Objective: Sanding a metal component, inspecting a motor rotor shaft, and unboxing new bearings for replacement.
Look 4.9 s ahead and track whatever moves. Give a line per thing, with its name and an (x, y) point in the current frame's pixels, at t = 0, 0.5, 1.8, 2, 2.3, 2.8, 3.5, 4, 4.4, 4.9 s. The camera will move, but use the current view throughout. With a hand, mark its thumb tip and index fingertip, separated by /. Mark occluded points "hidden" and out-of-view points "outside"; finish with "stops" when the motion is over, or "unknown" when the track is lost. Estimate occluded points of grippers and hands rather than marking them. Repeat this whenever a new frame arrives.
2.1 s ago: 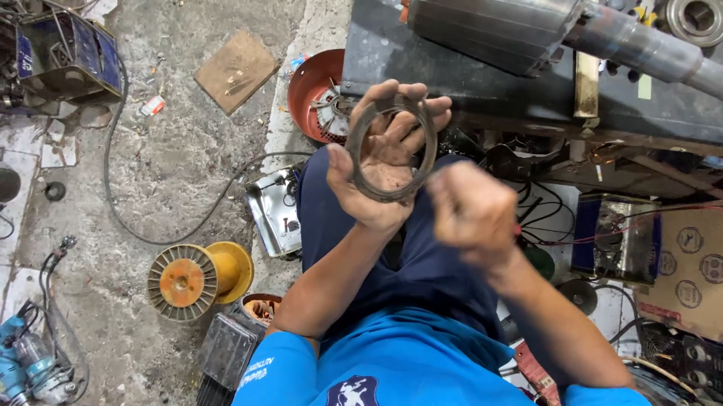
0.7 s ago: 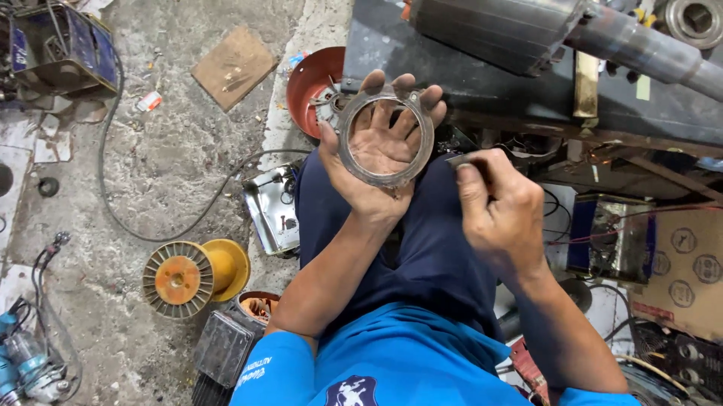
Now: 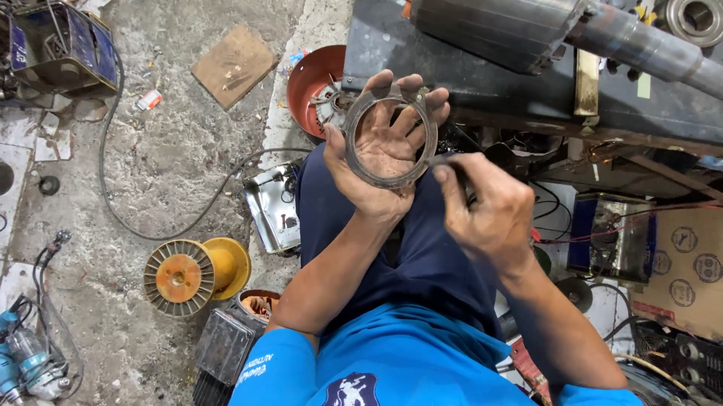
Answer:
flat metal ring with bolt tabs: (390, 136) (386, 136) (403, 144) (414, 145) (397, 134) (391, 132) (386, 133) (393, 134) (389, 135) (395, 139)
red-handled utility knife: (483, 197) (469, 206) (479, 199) (485, 199) (503, 182) (488, 195) (477, 201) (467, 206) (477, 187) (461, 201)
left hand: (330, 128)/(388, 79) (327, 131)/(381, 78) (356, 143)/(382, 102) (356, 124)/(410, 73) (342, 115)/(391, 73) (341, 123)/(375, 82) (334, 128)/(367, 88) (342, 124)/(376, 87) (342, 117)/(380, 79) (342, 121)/(390, 81)
right hand: (438, 166)/(437, 165) (427, 177)/(431, 179) (430, 172)/(438, 187) (445, 169)/(452, 182) (485, 147)/(468, 157) (438, 160)/(446, 169) (429, 168)/(441, 177) (416, 180)/(423, 186) (454, 189)/(451, 160) (427, 196)/(439, 137)

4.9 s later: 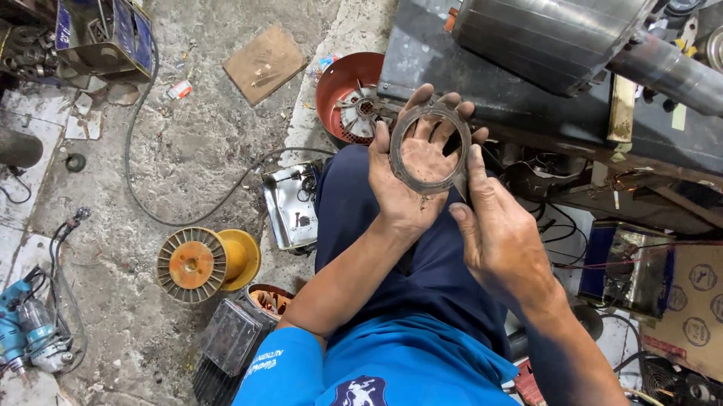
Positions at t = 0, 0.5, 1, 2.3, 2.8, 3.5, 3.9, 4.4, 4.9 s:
flat metal ring with bolt tabs: (430, 148) (415, 161) (431, 161) (400, 117) (391, 104) (389, 97) (389, 98) (388, 94) (376, 88)
red-handled utility knife: (490, 214) (504, 197) (494, 190) (480, 138) (460, 136) (451, 139) (453, 126) (465, 117) (461, 124)
left hand: (381, 125)/(431, 91) (378, 131)/(422, 113) (375, 122)/(438, 129) (399, 87)/(376, 88) (388, 70)/(380, 77) (385, 67)/(376, 72) (387, 69)/(378, 72) (391, 63)/(381, 67) (401, 62)/(398, 57)
right hand: (456, 206)/(474, 149) (487, 185)/(487, 155) (465, 162)/(465, 154) (440, 121)/(442, 101) (437, 133)/(434, 102) (439, 145)/(427, 99) (438, 132)/(431, 88) (445, 127)/(437, 82) (433, 102)/(429, 84)

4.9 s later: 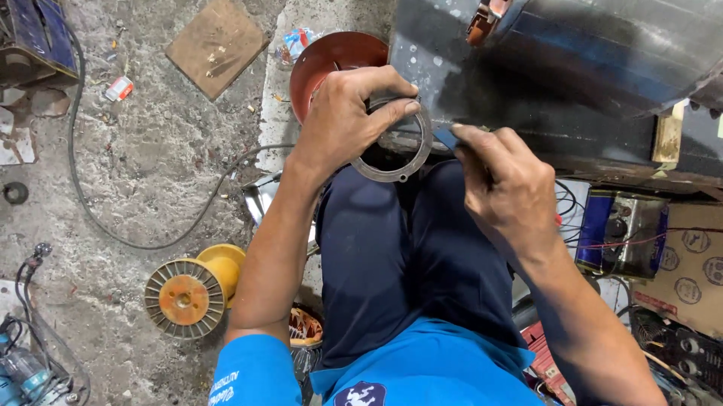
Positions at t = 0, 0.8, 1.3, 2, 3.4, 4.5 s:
red-handled utility knife: (499, 178) (490, 188) (480, 192) (456, 206) (492, 187) (483, 174)
left hand: (420, 106)/(414, 96) (422, 105)/(415, 98) (420, 105)/(414, 98) (414, 107)/(408, 99) (397, 83)/(394, 73) (396, 85)/(389, 69)
right hand: (461, 148)/(456, 127) (461, 164)/(445, 143) (450, 170)/(435, 146) (431, 183)/(415, 163) (455, 151)/(458, 125) (443, 129)/(445, 112)

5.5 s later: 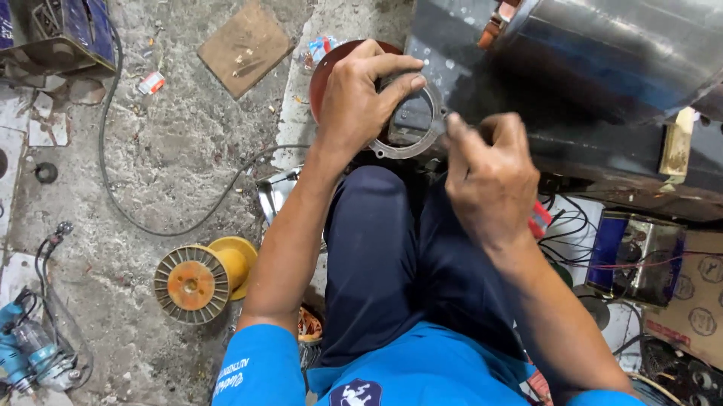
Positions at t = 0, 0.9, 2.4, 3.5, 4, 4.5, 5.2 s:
left hand: (425, 81)/(422, 64) (425, 78)/(422, 66) (416, 84)/(414, 71) (416, 84)/(412, 70) (430, 93)/(437, 80) stops

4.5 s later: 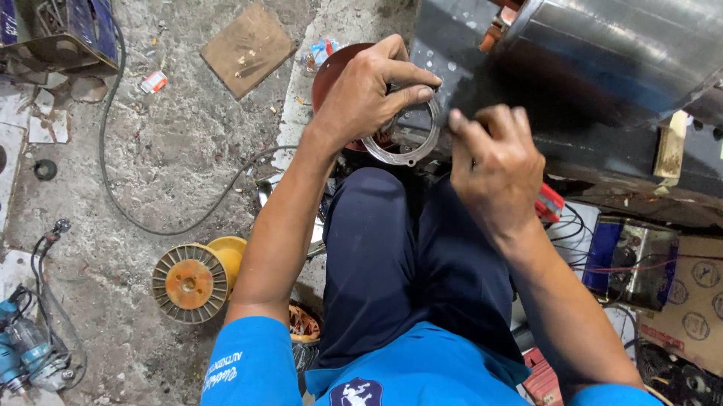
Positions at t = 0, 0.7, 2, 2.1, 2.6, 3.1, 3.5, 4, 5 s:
red-handled utility knife: (502, 168) (508, 167) (527, 175) (515, 175) (493, 183) (489, 185) (490, 186) (515, 161) (496, 188)
left hand: (433, 94)/(440, 81) (433, 94)/(440, 83) (420, 82)/(416, 73) (418, 81)/(409, 80) (414, 79)/(404, 85) (415, 79)/(405, 86) (414, 80)/(403, 87) (429, 85)/(421, 86) (424, 88)/(423, 62)
right hand: (450, 128)/(453, 116) (457, 124)/(458, 115) (502, 133)/(508, 117) (472, 134)/(480, 119) (439, 137)/(455, 147) (440, 134)/(456, 156) (437, 141)/(454, 150) (463, 123)/(469, 109) (457, 185)/(447, 162)

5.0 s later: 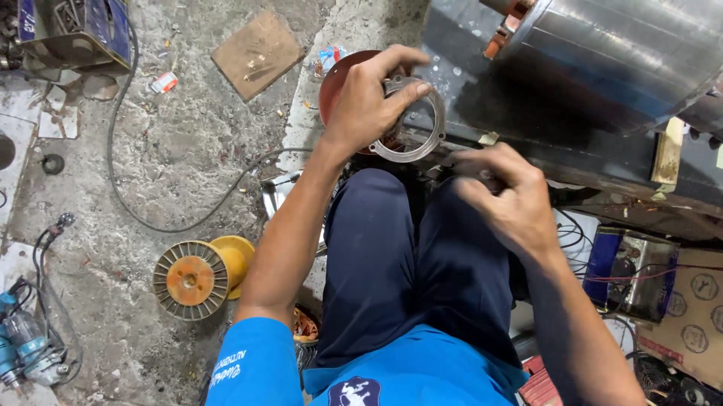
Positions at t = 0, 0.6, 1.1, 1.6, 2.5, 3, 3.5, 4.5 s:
flat metal ring with bolt tabs: (404, 120) (417, 205) (434, 169) (427, 134) (425, 130) (425, 130) (420, 124) (421, 134)
red-handled utility knife: (497, 186) (508, 227) (520, 208) (526, 171) (521, 168) (498, 199) (514, 187) (512, 180)
left hand: (430, 88)/(429, 63) (449, 234)/(440, 247) (421, 141)/(420, 125) (395, 109)/(406, 91) (395, 104)/(403, 90) (391, 105)/(403, 91) (389, 114)/(386, 99) (406, 98)/(406, 79)
right hand: (460, 183)/(451, 161) (477, 195)/(474, 166) (480, 164)/(488, 143) (483, 130)/(489, 115) (472, 126)/(477, 119) (448, 161)/(452, 151) (466, 147)/(470, 137) (464, 140)/(467, 132)

